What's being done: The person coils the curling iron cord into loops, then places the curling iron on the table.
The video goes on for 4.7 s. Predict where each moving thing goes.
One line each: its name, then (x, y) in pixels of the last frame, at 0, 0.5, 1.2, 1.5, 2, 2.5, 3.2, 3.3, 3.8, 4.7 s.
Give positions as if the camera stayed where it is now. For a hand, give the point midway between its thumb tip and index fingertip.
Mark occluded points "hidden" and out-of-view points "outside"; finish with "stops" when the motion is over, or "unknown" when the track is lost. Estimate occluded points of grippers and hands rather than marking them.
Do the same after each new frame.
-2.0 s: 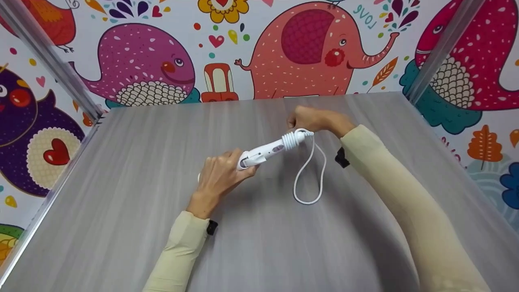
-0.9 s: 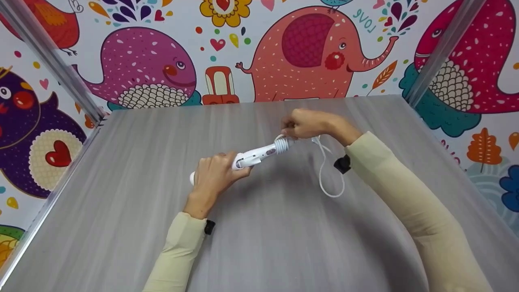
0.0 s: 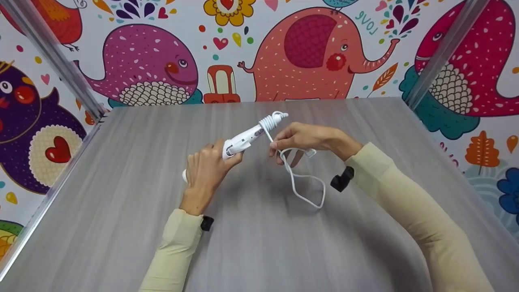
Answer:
white curling iron: (238, 143) (239, 142) (238, 140) (238, 139) (239, 142) (242, 143) (245, 140) (243, 139) (242, 138) (253, 145)
white power cord with plug: (292, 173) (298, 153) (285, 164) (285, 163) (289, 165) (277, 173) (280, 171) (277, 171) (272, 167) (292, 155)
left hand: (230, 156) (231, 155) (230, 154) (231, 153) (232, 155) (234, 157) (238, 154) (237, 153) (235, 152) (244, 159)
right hand: (272, 157) (273, 152) (275, 148) (274, 148) (274, 151) (272, 157) (272, 156) (273, 156) (279, 147) (285, 148)

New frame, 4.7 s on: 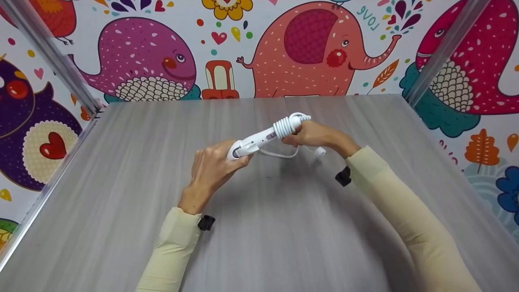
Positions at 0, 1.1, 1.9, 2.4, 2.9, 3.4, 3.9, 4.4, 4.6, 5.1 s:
white curling iron: (252, 143) (264, 155) (265, 164) (262, 159) (249, 146) (249, 145) (253, 147) (256, 152) (256, 154) (261, 156)
white power cord with plug: (291, 152) (295, 133) (287, 128) (286, 132) (281, 154) (289, 172) (302, 164) (310, 145) (310, 146) (287, 135)
left hand: (243, 157) (254, 167) (256, 174) (253, 169) (240, 159) (240, 158) (241, 160) (246, 163) (247, 165) (251, 167)
right hand: (284, 145) (300, 132) (291, 113) (289, 132) (284, 168) (294, 187) (291, 167) (295, 146) (299, 144) (289, 134)

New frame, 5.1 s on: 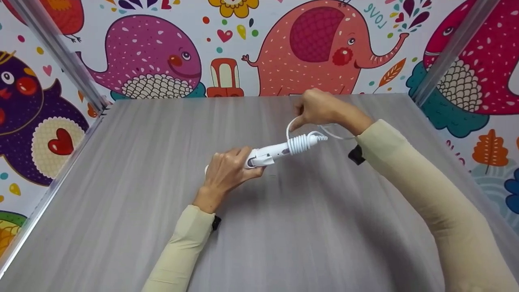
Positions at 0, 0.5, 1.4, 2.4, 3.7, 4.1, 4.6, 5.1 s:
white curling iron: (266, 154) (266, 156) (254, 146) (250, 140) (252, 141) (257, 144) (270, 161) (272, 162)
white power cord with plug: (292, 133) (287, 135) (307, 159) (280, 151) (277, 141) (289, 140) (303, 154) (301, 150)
left hand: (256, 165) (256, 165) (246, 157) (241, 152) (242, 154) (246, 157) (259, 169) (261, 171)
right hand: (294, 133) (284, 129) (289, 156) (277, 166) (275, 165) (280, 153) (297, 151) (301, 143)

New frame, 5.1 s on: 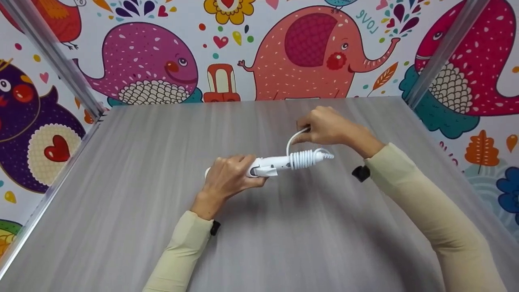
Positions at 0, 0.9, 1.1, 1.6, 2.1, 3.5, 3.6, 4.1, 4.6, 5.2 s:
white curling iron: (268, 165) (260, 157) (258, 156) (256, 153) (248, 144) (242, 141) (242, 141) (238, 137) (254, 150) (265, 165)
white power cord with plug: (297, 153) (283, 147) (284, 145) (283, 154) (273, 150) (272, 150) (271, 150) (265, 151) (286, 138) (290, 147)
left hand: (259, 174) (251, 167) (248, 165) (247, 163) (239, 156) (234, 155) (233, 155) (232, 153) (245, 161) (255, 175)
right hand: (297, 146) (287, 163) (284, 170) (281, 182) (275, 170) (288, 184) (286, 188) (289, 202) (297, 158) (295, 122)

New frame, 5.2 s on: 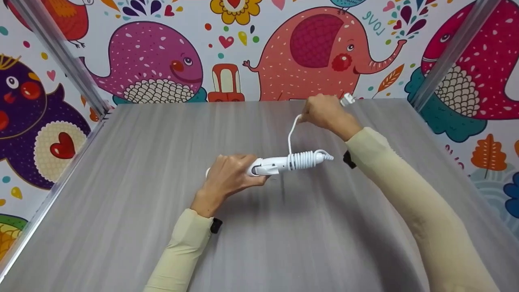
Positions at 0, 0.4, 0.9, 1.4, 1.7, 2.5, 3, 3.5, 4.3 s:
white curling iron: (268, 165) (269, 166) (264, 159) (256, 151) (252, 149) (256, 152) (264, 160) (271, 168) (269, 164)
white power cord with plug: (294, 148) (286, 150) (286, 147) (287, 141) (278, 140) (283, 144) (293, 152) (299, 161) (292, 158)
left hand: (259, 176) (258, 177) (256, 169) (248, 164) (244, 161) (246, 165) (251, 171) (260, 178) (260, 173)
right hand: (300, 123) (284, 106) (279, 119) (288, 157) (284, 181) (281, 180) (291, 161) (292, 153) (282, 148)

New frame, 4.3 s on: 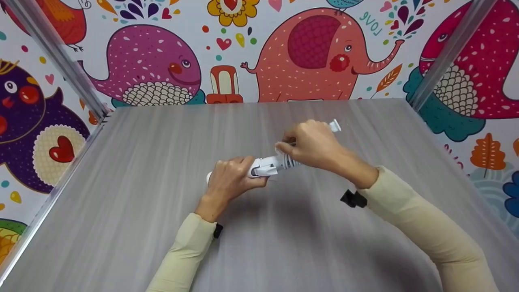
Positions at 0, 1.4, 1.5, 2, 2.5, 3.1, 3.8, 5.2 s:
white curling iron: (267, 165) (258, 155) (258, 154) (262, 158) (267, 169) (271, 178) (265, 183) (264, 170)
white power cord with plug: (289, 160) (282, 144) (282, 144) (288, 149) (294, 163) (298, 175) (288, 178) (286, 170)
left hand: (258, 175) (250, 166) (250, 166) (254, 169) (260, 181) (264, 190) (260, 194) (264, 174)
right hand: (280, 150) (272, 180) (273, 182) (279, 176) (287, 172) (283, 176) (270, 168) (273, 161)

